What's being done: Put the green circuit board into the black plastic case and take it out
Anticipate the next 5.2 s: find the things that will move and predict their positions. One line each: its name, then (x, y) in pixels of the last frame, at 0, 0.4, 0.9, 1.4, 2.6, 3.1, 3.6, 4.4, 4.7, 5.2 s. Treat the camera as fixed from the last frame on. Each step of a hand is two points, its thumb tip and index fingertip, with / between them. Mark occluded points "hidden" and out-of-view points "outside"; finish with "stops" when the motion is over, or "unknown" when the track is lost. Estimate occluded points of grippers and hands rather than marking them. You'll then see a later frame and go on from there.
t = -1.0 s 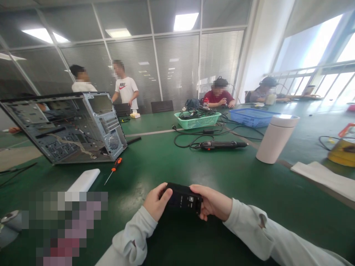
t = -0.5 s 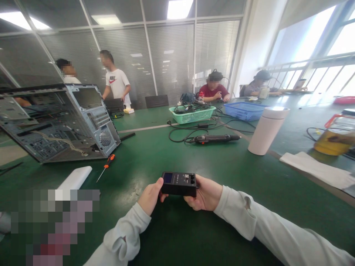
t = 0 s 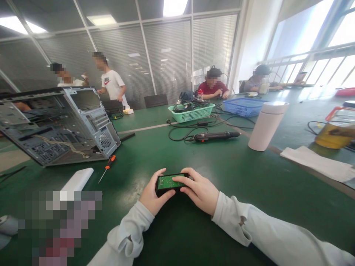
black plastic case: (172, 185) (175, 181) (172, 184) (162, 187) (177, 183) (177, 184) (176, 183) (174, 176) (174, 176) (179, 176)
green circuit board: (171, 182) (175, 177) (173, 180) (165, 180) (260, 181) hidden hidden (331, 188) stops
left hand: (173, 190)/(165, 171) (172, 188)/(168, 179) (170, 192)/(165, 179) (170, 192)/(165, 179) (170, 192)/(167, 180) (170, 193)/(167, 180) (171, 193)/(167, 180) (163, 181)/(160, 167) (159, 177)/(158, 169) (155, 179)/(162, 170)
right hand: (183, 188)/(174, 179) (188, 179)/(181, 171) (181, 184)/(176, 172) (164, 183)/(165, 179) (252, 163)/(246, 164) unknown

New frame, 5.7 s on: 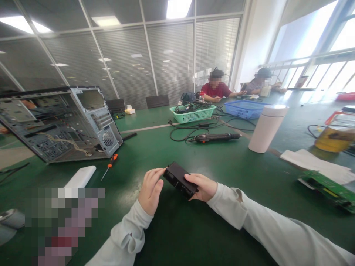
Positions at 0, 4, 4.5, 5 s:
black plastic case: (181, 180) hidden (169, 189) (177, 171)
green circuit board: (329, 189) hidden (167, 194) (176, 171)
left hand: (158, 178)/(167, 170) (168, 187)/(170, 179) (151, 172)/(164, 173) (166, 176)/(164, 168)

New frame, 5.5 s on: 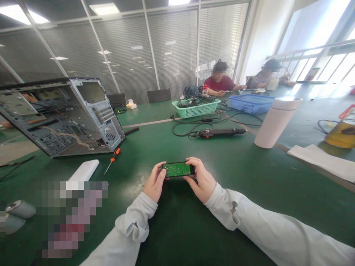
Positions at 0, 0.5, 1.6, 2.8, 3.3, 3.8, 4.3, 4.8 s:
left hand: (165, 168)/(166, 164) (171, 174)/(170, 168) (161, 166)/(170, 169) (176, 183)/(171, 170) stops
right hand: (189, 175)/(186, 165) (188, 166)/(190, 167) (185, 166)/(187, 177) (190, 175)/(188, 166) (193, 169)/(192, 169) (191, 171)/(188, 171) (192, 172)/(191, 171) (190, 173)/(190, 174)

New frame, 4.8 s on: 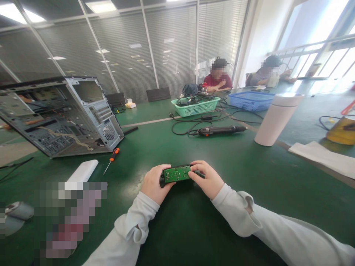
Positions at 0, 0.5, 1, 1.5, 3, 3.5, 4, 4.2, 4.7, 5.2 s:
black plastic case: (177, 175) (177, 176) (176, 172) (167, 176) (174, 172) (175, 173) (179, 171) (180, 172) (180, 177) (185, 175)
green circuit board: (177, 174) (180, 174) (178, 173) (185, 171) (300, 181) (332, 190) stops
left hand: (173, 181)/(170, 168) (175, 183)/(172, 169) (173, 178)/(170, 166) (174, 181)/(170, 167) (173, 180)/(166, 172) (174, 181)/(168, 170) (172, 178)/(169, 165) (173, 179)/(170, 165) (159, 167)/(167, 167) (168, 172)/(173, 173)
right hand: (189, 172)/(190, 173) (192, 169)/(192, 173) (190, 170)/(191, 175) (197, 164)/(193, 170) (283, 161)/(284, 167) unknown

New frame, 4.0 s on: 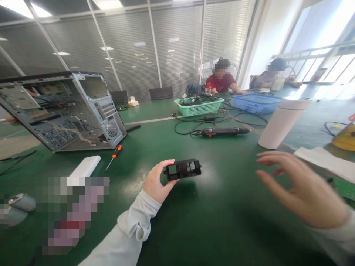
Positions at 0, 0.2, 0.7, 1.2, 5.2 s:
black plastic case: (183, 170) (183, 171) (183, 176) (189, 175) hidden
left hand: (175, 177)/(173, 163) (176, 177)/(173, 164) (163, 165)/(170, 166) (172, 171)/(176, 172) (169, 172)/(172, 170)

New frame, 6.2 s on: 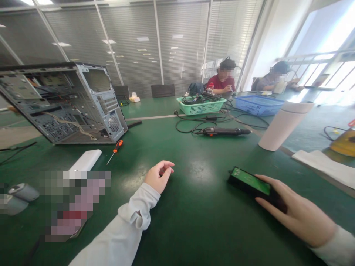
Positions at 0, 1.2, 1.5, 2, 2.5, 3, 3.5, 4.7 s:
black plastic case: (252, 186) (179, 165) (180, 166) (183, 171) (182, 167) (182, 169) (171, 171) (173, 172)
green circuit board: (251, 181) (178, 160) hidden hidden hidden (183, 168) (178, 169) (187, 160)
left hand: (170, 169)/(174, 166) (176, 172)/(169, 157) (177, 175)/(170, 156) (169, 164)/(169, 176) unknown
right hand: (249, 196)/(245, 175) (190, 170)/(188, 157) (188, 166)/(188, 160) (192, 160)/(193, 175) (192, 161)/(192, 162) (192, 175)/(188, 162) (176, 173)/(175, 163) (190, 149)/(179, 154)

